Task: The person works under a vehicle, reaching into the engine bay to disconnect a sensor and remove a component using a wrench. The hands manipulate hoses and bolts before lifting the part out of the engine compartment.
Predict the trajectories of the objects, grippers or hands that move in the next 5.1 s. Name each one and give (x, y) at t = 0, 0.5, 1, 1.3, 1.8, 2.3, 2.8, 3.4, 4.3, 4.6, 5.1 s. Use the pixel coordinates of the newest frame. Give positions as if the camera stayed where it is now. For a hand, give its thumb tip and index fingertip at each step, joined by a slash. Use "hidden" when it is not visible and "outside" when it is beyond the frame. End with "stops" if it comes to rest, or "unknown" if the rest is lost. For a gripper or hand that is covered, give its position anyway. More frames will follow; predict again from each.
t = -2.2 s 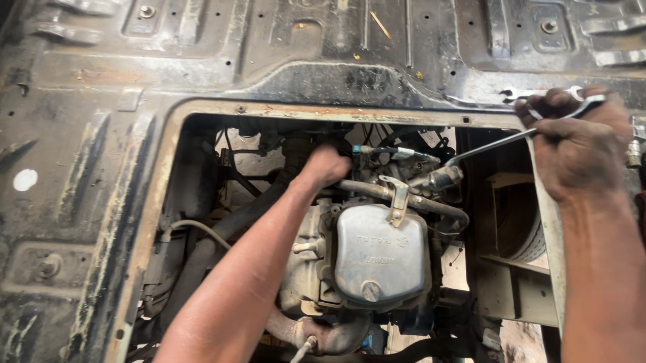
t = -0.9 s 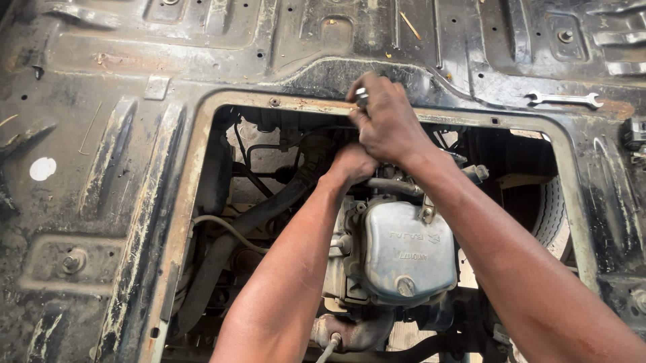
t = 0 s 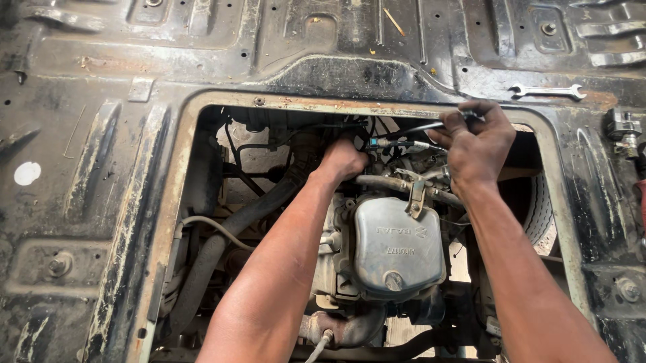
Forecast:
long steel ring wrench: (424, 127) (395, 93) (427, 129) (347, 113) (400, 103) (435, 135) (449, 115) (439, 91) (441, 83) stops
left hand: (361, 158)/(352, 157) (363, 158)/(356, 158) (361, 158)/(353, 151) (364, 154)/(362, 148) (362, 161)/(356, 162) (359, 160)/(351, 157) (354, 162)/(350, 162) (349, 162)/(345, 166) (346, 159)/(340, 164) (345, 164)/(341, 169) (342, 165)/(339, 170)
right hand: (449, 108)/(456, 104) (394, 103)/(397, 98) (452, 115)/(459, 110) (343, 122)/(344, 109) (395, 106)/(392, 97) (462, 125)/(470, 119) (498, 92)/(502, 87) (483, 52)/(477, 52) stops

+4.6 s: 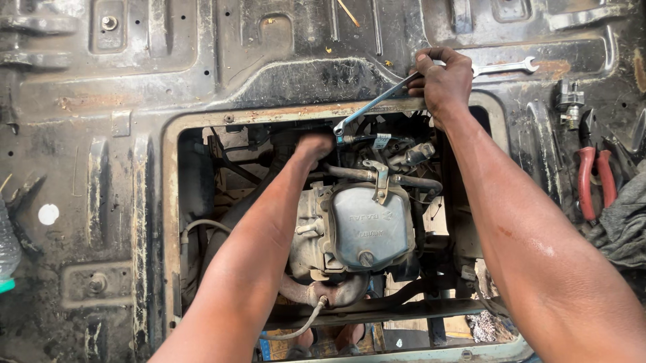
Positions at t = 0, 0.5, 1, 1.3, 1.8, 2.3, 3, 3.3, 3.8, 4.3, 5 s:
left hand: (327, 147)/(324, 151) (324, 148)/(322, 152) (321, 150)/(319, 153) (318, 151)/(316, 154) (321, 149)/(318, 152) (320, 146)/(318, 154) (316, 151)/(315, 157) (317, 149)/(314, 152) (316, 149)/(315, 153) (314, 151)/(313, 154) (314, 151)/(311, 155)

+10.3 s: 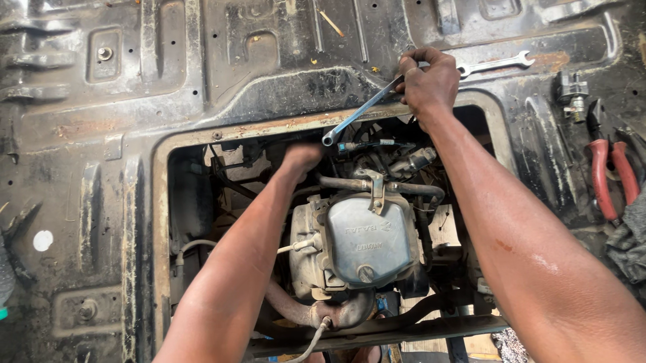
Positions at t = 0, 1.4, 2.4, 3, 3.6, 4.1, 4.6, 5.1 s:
long steel ring wrench: (376, 98) (374, 98) (374, 99) (374, 99) (387, 107) (486, 204) (618, 223) (461, 175)
small dark bolt: hidden hidden hidden hidden (300, 164) (421, 140) (590, 151) hidden
left hand: (317, 155)/(317, 162) (319, 156)/(319, 157) (324, 151)/(322, 158) (333, 166)/(329, 171) (318, 167)/(318, 161) (417, 149)/(414, 116) (400, 142)/(388, 157) (338, 158)/(331, 152)
right hand: (404, 62)/(404, 59) (403, 63)/(404, 59) (404, 64)/(403, 61) (403, 63)/(403, 59) (420, 60)/(414, 57) (431, 144)/(431, 156) (608, 161)/(605, 167) (457, 174)/(486, 163)

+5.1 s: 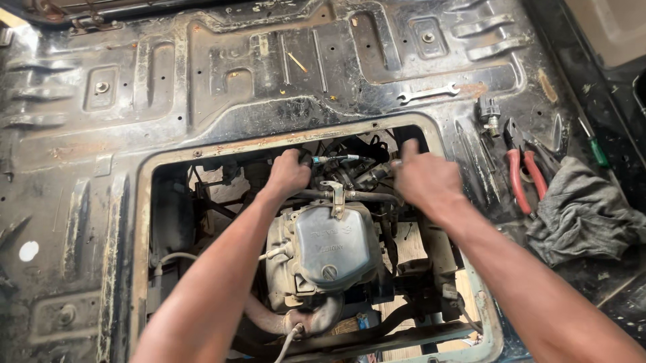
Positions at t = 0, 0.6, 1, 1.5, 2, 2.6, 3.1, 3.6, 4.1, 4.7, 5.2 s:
long steel ring wrench: (397, 164) (372, 154) (364, 152) (364, 153) (365, 153) (365, 150) (364, 149) (399, 164) (396, 118) hidden hidden
left hand: (303, 164)/(298, 161) (299, 169)/(298, 171) (297, 166)/(298, 170) (294, 163)/(296, 168) (299, 153)/(301, 159) (298, 156)/(298, 162) (303, 151)/(303, 158) (302, 154)/(302, 161) (300, 154)/(301, 162) (298, 155)/(302, 165) (285, 156)/(302, 161)
right hand: (392, 162)/(416, 155) (353, 172)/(379, 160) (345, 169)/(373, 156) (347, 172)/(371, 157) (349, 173)/(368, 158) (347, 174)/(371, 145) (346, 169)/(369, 144) (386, 137)/(395, 127) (381, 119)/(386, 125) (379, 131)/(380, 129) (383, 134)/(384, 135)

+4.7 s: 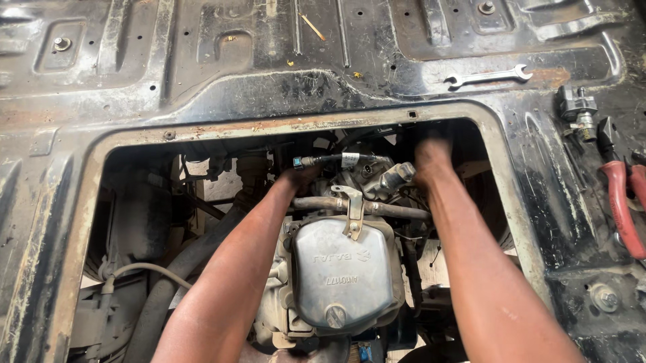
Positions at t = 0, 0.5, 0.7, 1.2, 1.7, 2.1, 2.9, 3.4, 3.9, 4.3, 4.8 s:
long steel ring wrench: hidden hidden hidden hidden hidden (418, 123) (418, 125) (418, 126) (427, 124) (436, 121) (422, 127)
left hand: (313, 161)/(317, 172) (298, 161)/(317, 168) (296, 165)/(316, 169) (325, 163)/(323, 172) (328, 157)/(322, 160) (330, 158)/(328, 164) (331, 157)/(329, 162) (329, 157)/(328, 163) (324, 158)/(325, 166) stops
right hand: (418, 141)/(418, 138) (421, 144)/(422, 145) (417, 142)/(416, 147) (432, 137)/(425, 149) (413, 135)/(407, 138) (420, 125)/(414, 128) (409, 148)/(407, 152) (433, 128)/(429, 125) (414, 136)/(417, 139) (429, 125)/(425, 119) (426, 132)/(425, 131)

